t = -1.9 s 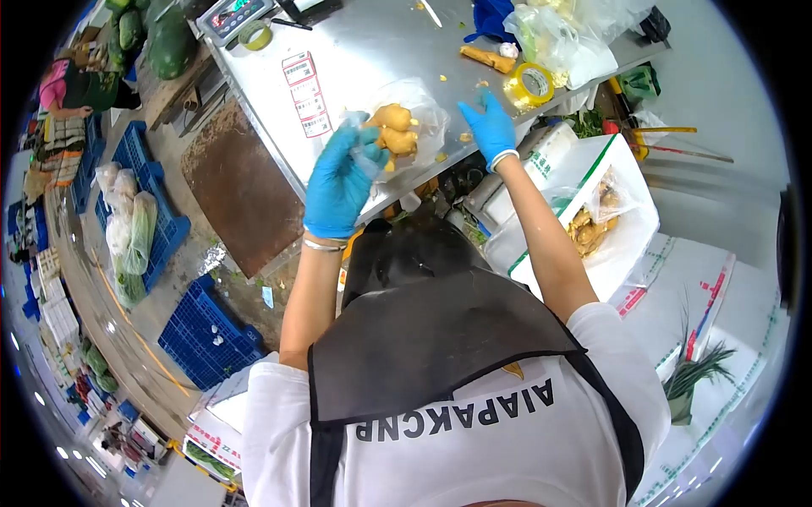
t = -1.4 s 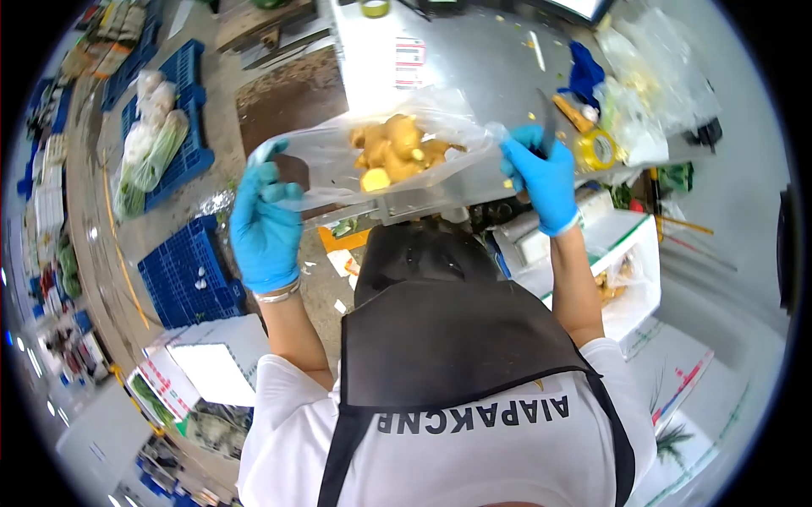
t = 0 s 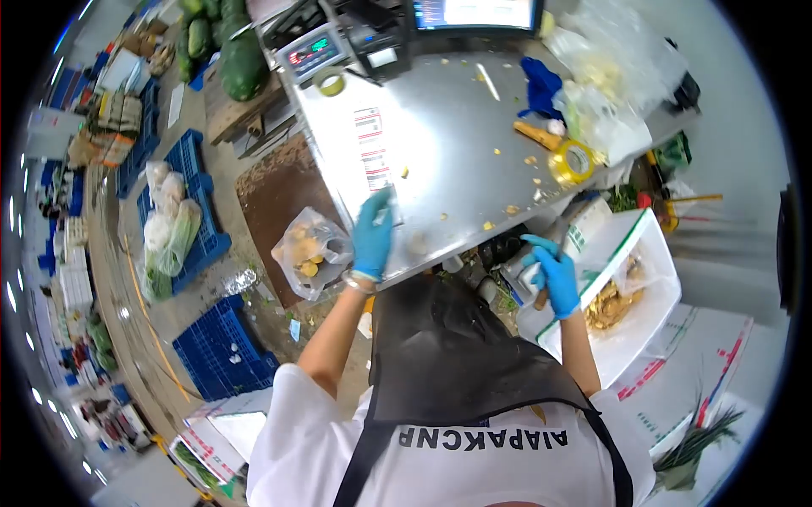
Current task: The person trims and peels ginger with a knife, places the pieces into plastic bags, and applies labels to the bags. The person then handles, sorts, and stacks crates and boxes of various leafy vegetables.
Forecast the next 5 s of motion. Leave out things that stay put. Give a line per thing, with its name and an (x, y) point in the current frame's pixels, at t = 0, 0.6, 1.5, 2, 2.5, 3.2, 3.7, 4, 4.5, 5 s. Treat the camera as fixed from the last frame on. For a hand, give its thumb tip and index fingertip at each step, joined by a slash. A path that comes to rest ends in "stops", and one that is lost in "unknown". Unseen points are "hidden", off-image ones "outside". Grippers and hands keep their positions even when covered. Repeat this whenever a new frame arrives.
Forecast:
curved knife with wooden handle: (549, 274) (609, 309) (627, 297) (614, 286) (601, 276) (613, 336) hidden hidden hidden (471, 243)
clear plastic box liner: (631, 273) (627, 271) (649, 339) stops
large branched ginger clump: hidden hidden (627, 281) (576, 313) (576, 323) stops
long ginger piece: hidden hidden hidden hidden (610, 293) (611, 324) (633, 310) (624, 326) (561, 259) (301, 255)
left hand: (390, 213)/(389, 195) (601, 305)/(602, 293) (596, 237)/(598, 236) (614, 307)/(615, 304) (607, 303)/(607, 300) (615, 307)/(610, 314) (636, 309)/(633, 311) (633, 318)/(629, 325) (558, 280)/(557, 267) (309, 261)/(307, 258)
right hand: (540, 249)/(531, 241) (615, 302)/(610, 293) (632, 290)/(636, 296) (597, 324)/(596, 325) (606, 284)/(610, 283) (624, 319)/(622, 320) (645, 326)/(645, 317) (626, 313)/(628, 303) (626, 288)/(624, 281) (439, 246)/(434, 237)

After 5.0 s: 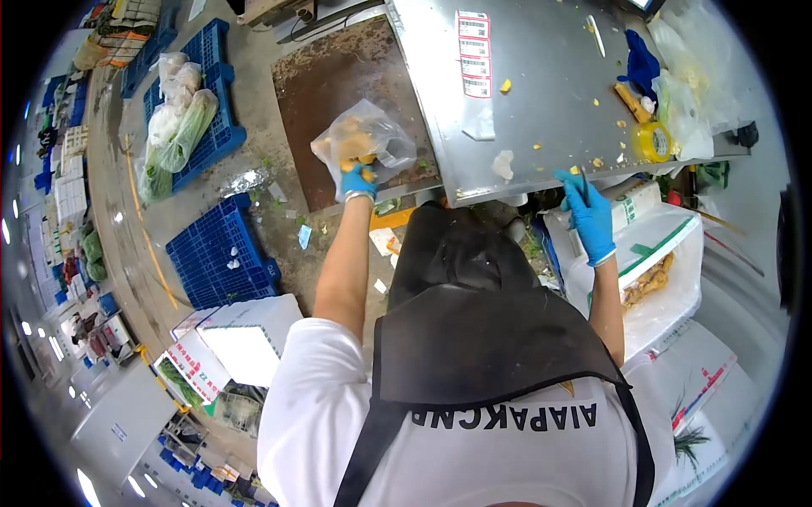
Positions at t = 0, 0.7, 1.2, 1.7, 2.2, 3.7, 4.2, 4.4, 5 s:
clear plastic bag of ginger: (359, 142) (359, 142) (359, 142) (359, 142) (359, 142) (359, 142) (359, 142) (350, 147) (415, 139)
curved knife with wooden handle: (584, 193) (580, 111) (584, 124) stops
small ginger piece: hidden hidden hidden hidden (624, 310) (354, 169) (341, 183) hidden hidden
left hand: (360, 163)/(357, 159) (327, 196)/(315, 206) (340, 190)/(352, 198) (340, 163)/(342, 169) (584, 175)/(558, 150) (339, 162)/(334, 161) (325, 199)/(325, 208) (313, 173)/(324, 174) (333, 159)/(340, 101)
right hand: (570, 187)/(563, 175) (572, 123)/(592, 102) (537, 171)/(550, 149) (636, 289)/(641, 285) (627, 313)/(627, 314) (485, 204)/(482, 174) (481, 176)/(480, 152) (487, 159)/(479, 139) (505, 103)/(504, 88)

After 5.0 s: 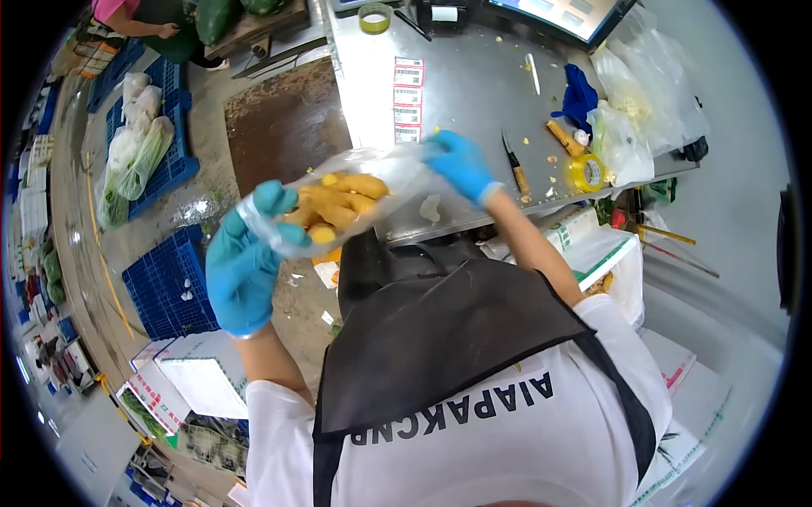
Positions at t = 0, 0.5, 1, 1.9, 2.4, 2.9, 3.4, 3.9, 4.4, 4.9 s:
clear plastic bag of ginger: (340, 203) (461, 197) (468, 187) (465, 178) (470, 186) (470, 186) (470, 186) (450, 189) (354, 244) (229, 353)
red-bordered barcode label: (407, 134) (407, 134) (407, 134) (407, 134) (407, 134) (408, 132) (471, 158) hidden hidden hidden
left hand: (265, 243)/(271, 188) (469, 219)/(483, 181) (481, 228)/(469, 220) (495, 227)/(484, 216) (404, 145)/(399, 143) (411, 144)/(411, 141) (399, 140)/(387, 132) (477, 214)/(469, 215) (389, 270)/(394, 282) (239, 337)/(252, 336)
right hand: (424, 161)/(427, 145) (497, 215)/(482, 205) (506, 173)/(511, 178) (498, 167)/(500, 166) (478, 123)/(471, 116) (419, 140)/(419, 142) (484, 162)/(485, 155) (466, 173)/(451, 164) (423, 227)/(406, 212) (250, 330)/(240, 326)

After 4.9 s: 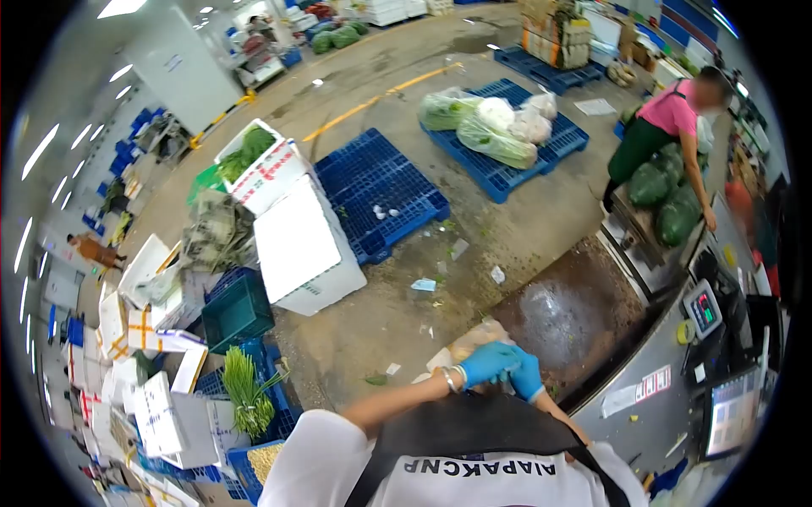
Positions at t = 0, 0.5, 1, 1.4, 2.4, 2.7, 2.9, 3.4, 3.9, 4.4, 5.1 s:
clear plastic bag of ginger: (480, 342) (490, 166) hidden hidden hidden hidden hidden hidden hidden hidden hidden
empty clear plastic bag: hidden hidden hidden hidden hidden (557, 472) (532, 470) (540, 492) outside outside (396, 480)
left hand: (518, 359)/(514, 369) (373, 297)/(382, 303) (413, 294)/(413, 297) (458, 294)/(455, 297) (551, 478)/(549, 472) (550, 482)/(549, 474) (551, 485)/(549, 478) (531, 481)/(524, 477) (539, 506)/(532, 506) outside outside/(398, 504)
right hand: (505, 360)/(500, 346) (502, 153)/(501, 153) (459, 183)/(455, 185) (521, 358)/(513, 364) (551, 463)/(550, 463) (549, 475)/(548, 472) (506, 478)/(505, 477) (525, 492)/(514, 495) outside outside (394, 485)/(389, 473)

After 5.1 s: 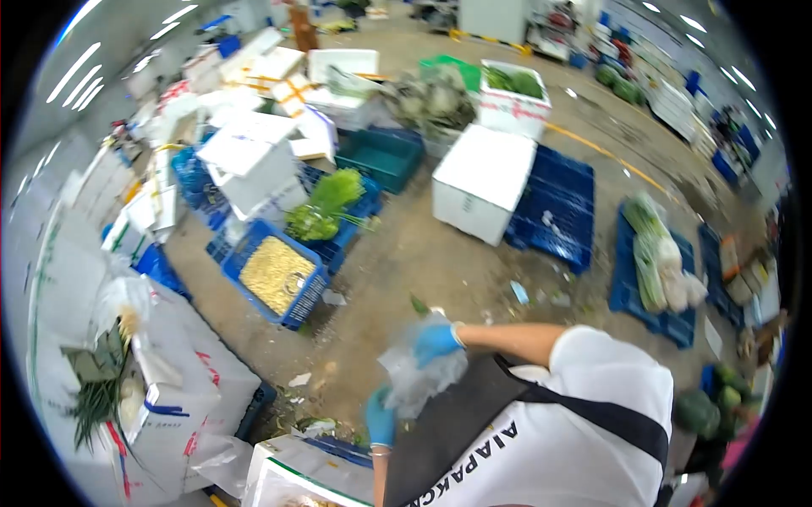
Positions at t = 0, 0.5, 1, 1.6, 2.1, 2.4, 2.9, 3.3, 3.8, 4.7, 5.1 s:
empty clear plastic bag: (419, 368) (446, 284) (451, 244) (406, 301) (374, 363) (388, 343) (392, 318) (399, 315) (396, 347) (401, 338) (389, 326)
left hand: (398, 400)/(387, 387) (425, 300)/(424, 299) (429, 268)/(419, 269) (403, 341)/(397, 343) (400, 355)/(387, 353) (401, 337)/(387, 334) (398, 327)/(384, 321) (398, 324)/(383, 317) (399, 326)/(384, 320) (412, 306)/(396, 297) (407, 299)/(390, 290)
right hand: (418, 368)/(418, 358) (437, 277)/(436, 270) (441, 230)/(436, 235) (506, 183)/(512, 180) (505, 185)/(512, 178) (503, 188)/(508, 182) (502, 181)/(508, 175) (497, 184)/(502, 185) (496, 180)/(501, 179) (497, 195)/(502, 191) (501, 194)/(507, 191)

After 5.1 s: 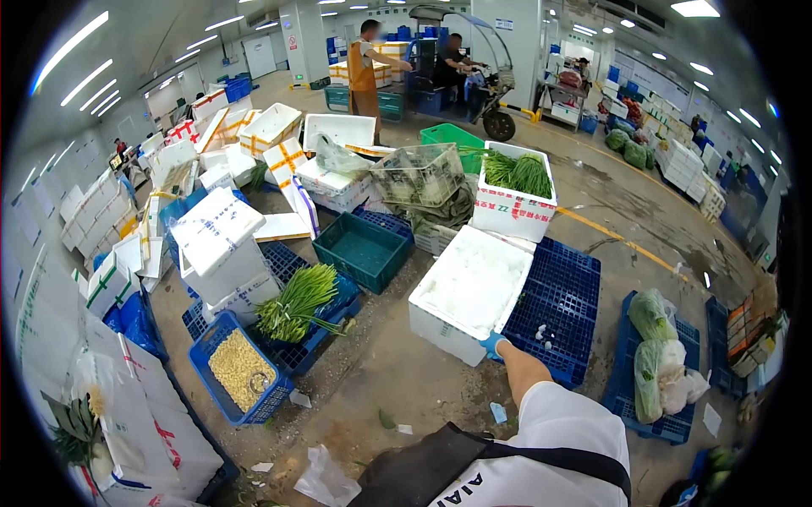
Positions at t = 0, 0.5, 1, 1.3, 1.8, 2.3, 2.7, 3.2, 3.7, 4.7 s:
empty clear plastic bag: (326, 479) (314, 459) (274, 436) (310, 374) (372, 300) (385, 251) (355, 229) (372, 175) (396, 181) (311, 170)
white crate of leafy greens: (417, 175) (417, 175) (417, 175) (417, 175) (417, 175) (417, 175) (417, 175) (417, 174) (421, 188) (361, 194)
left hand: (348, 457)/(333, 443) (329, 452)/(315, 437) (278, 432)/(266, 418) (299, 387)/(291, 367) (372, 312)/(378, 308) (363, 249)/(367, 248) (335, 222)/(339, 227) (382, 164)/(386, 171) (411, 172)/(410, 179) (334, 165)/(329, 173)
right hand: (477, 342)/(488, 333) (463, 360)/(468, 361) (452, 342)/(468, 335) (457, 338)/(472, 333) (482, 295)/(480, 304) (449, 235)/(446, 240) (426, 166)/(427, 171) (435, 148)/(442, 148) (447, 148)/(453, 148) (393, 143)/(395, 146)

